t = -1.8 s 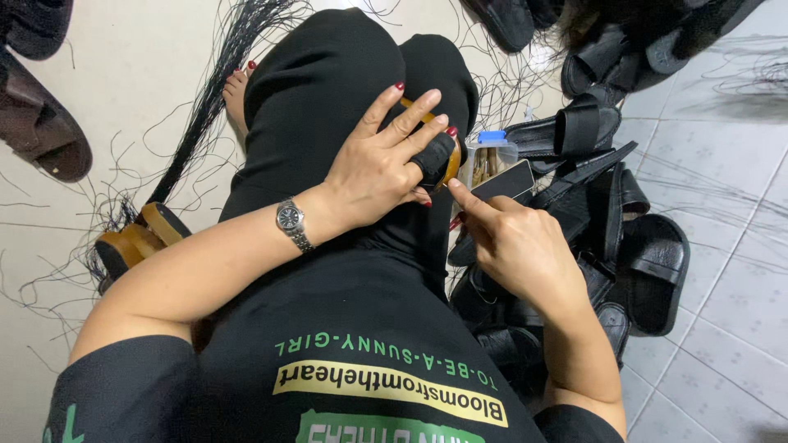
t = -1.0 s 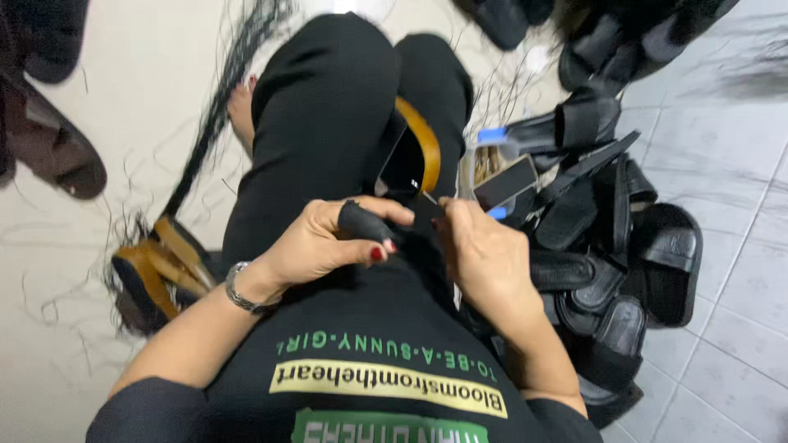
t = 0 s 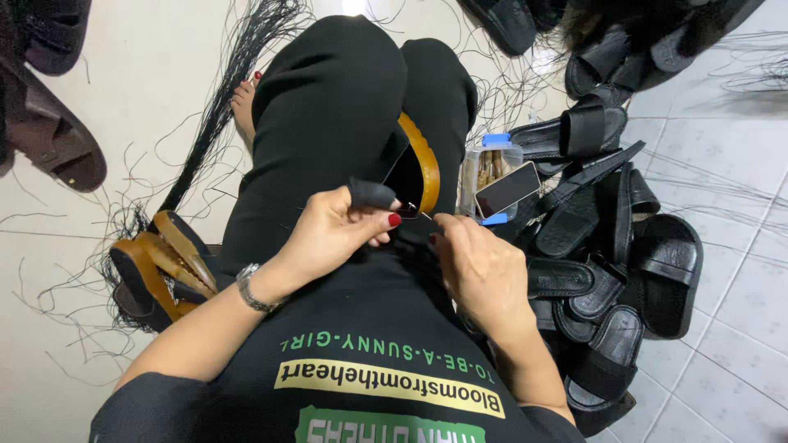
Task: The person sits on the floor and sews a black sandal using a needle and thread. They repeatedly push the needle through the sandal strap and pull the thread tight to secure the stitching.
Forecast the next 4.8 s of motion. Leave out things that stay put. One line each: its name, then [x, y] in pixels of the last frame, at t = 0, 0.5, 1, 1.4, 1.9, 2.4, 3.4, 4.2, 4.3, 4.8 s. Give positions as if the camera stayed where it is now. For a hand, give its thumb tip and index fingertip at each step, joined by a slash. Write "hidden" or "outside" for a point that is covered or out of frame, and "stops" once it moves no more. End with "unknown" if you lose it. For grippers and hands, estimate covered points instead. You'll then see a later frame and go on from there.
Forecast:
black sandal with tan sole: [416, 164] [412, 160] [419, 158] [411, 162] [411, 162] [411, 162] [411, 162] [432, 156] [434, 152] [429, 151]
wooden-handled sewing awl: [440, 225] [475, 268] [487, 249] [460, 247] [754, 260] [451, 237] [466, 255] [475, 220] [476, 216] [456, 206]
black sewing thread: [395, 169] [433, 231] [431, 229] [397, 215] [375, 196] [403, 219] [345, 179] [306, 170] stops
left hand: [398, 219]/[400, 203] [398, 212]/[412, 177] [414, 212]/[416, 173] [389, 234]/[396, 211] [147, 102]/[108, 111] [390, 219]/[360, 233] [166, 128]/[170, 124] [431, 215]/[406, 185] [433, 210]/[406, 189] [435, 209]/[397, 186]
right hand: [438, 237]/[434, 218] [465, 272]/[462, 234] [450, 246]/[452, 245] [427, 239]/[418, 229] [751, 228]/[754, 239] [414, 223]/[420, 224] [464, 274]/[438, 240] [473, 242]/[453, 199] [479, 242]/[456, 195] [449, 220]/[441, 191]

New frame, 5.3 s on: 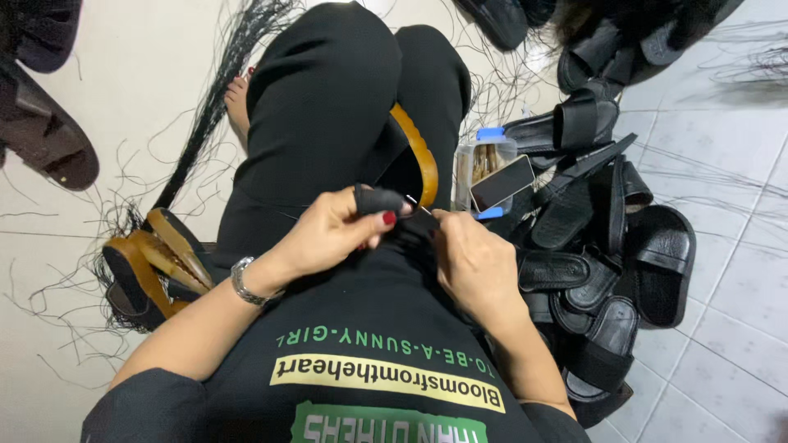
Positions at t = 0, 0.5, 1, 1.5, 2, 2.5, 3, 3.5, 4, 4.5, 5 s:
black sandal with tan sole: [412, 156] [412, 154] [416, 154] [409, 157] [409, 157] [409, 157] [409, 157] [409, 157] [409, 157] [430, 148] [424, 149]
wooden-handled sewing awl: [438, 218] [483, 270] [487, 259] [444, 252] [761, 290] [447, 236] [455, 222] [459, 254] [456, 218] [474, 212] [456, 203]
black sewing thread: [401, 207] [436, 231] [423, 231] [394, 213] [364, 188] [406, 214] [411, 204] [349, 180] [307, 170] stops
left hand: [394, 218]/[400, 211] [401, 212]/[409, 188] [416, 208]/[416, 183] [376, 212]/[371, 222] [178, 114]/[153, 131] [388, 205]/[370, 220] [407, 184]/[371, 195] [168, 118]/[167, 108] [394, 232]/[394, 144] [432, 208]/[409, 181] [435, 204]/[419, 173]
right hand: [439, 234]/[435, 216] [471, 270]/[465, 237] [440, 254]/[444, 251] [417, 242]/[407, 229] [770, 254]/[739, 282] [411, 220]/[414, 226] [419, 203]/[420, 212] [459, 274]/[435, 244] [456, 240]/[428, 202] [479, 238]/[454, 194] [459, 216]/[441, 197]

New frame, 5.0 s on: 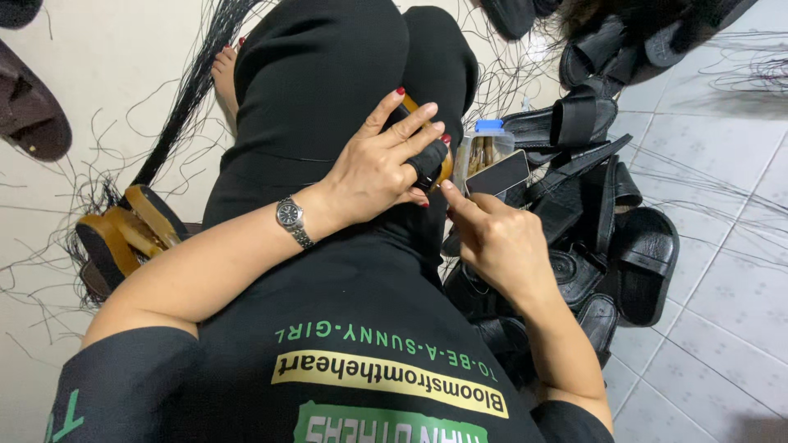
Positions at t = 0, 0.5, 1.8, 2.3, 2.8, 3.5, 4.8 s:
black sandal with tan sole: [427, 144] [419, 155] [420, 156] [411, 157] stops
wooden-handled sewing awl: [458, 202] [441, 219] [480, 246] [453, 252] [739, 286] [449, 234] [462, 255]
black sewing thread: [302, 159] [405, 215] [427, 233] [401, 220] [365, 189] [406, 216] [345, 179]
left hand: [435, 201]/[419, 167] [397, 242]/[411, 220] [415, 216]/[414, 190] [391, 217]/[383, 217] [195, 97]/[146, 121] [394, 200]/[362, 205] [180, 119]/[167, 99]
right hand: [460, 215]/[443, 194] [439, 235]/[437, 217] [444, 242]/[449, 250] [427, 249]/[416, 236] [739, 253]/[732, 260] [408, 221]/[414, 223] [464, 280]/[443, 248]

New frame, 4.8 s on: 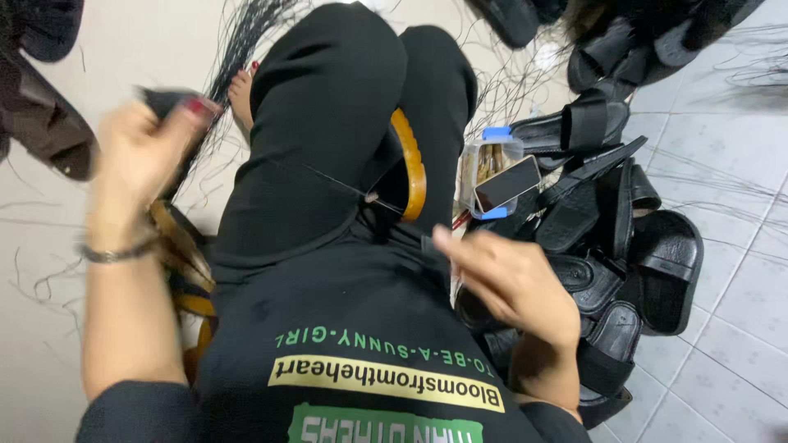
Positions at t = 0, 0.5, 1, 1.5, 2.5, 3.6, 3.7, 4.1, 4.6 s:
black sandal with tan sole: [404, 162] [404, 162] [419, 152] [415, 148] [407, 166] stops
wooden-handled sewing awl: [456, 256] [453, 225] [466, 217] [449, 206] [431, 235] stops
black sewing thread: [347, 186] [319, 103] [319, 103] [319, 103] [349, 213] [330, 219] [327, 223] [400, 235] [408, 235]
left hand: [192, 135]/[179, 116] [392, 240]/[387, 169] [426, 216]/[416, 180] [422, 215]/[402, 184] [300, 223]/[297, 197] [26, 171]/[19, 191] [102, 182]/[80, 196] [385, 245]/[363, 249] [399, 241]/[401, 227]
right hand: [459, 281]/[436, 248] [453, 244]/[427, 207] [473, 237]/[445, 201] [454, 230]/[431, 203] [434, 251]/[443, 240] [435, 252]/[443, 239] [435, 254]/[442, 243] [433, 257]/[439, 241] [439, 258]/[427, 235]

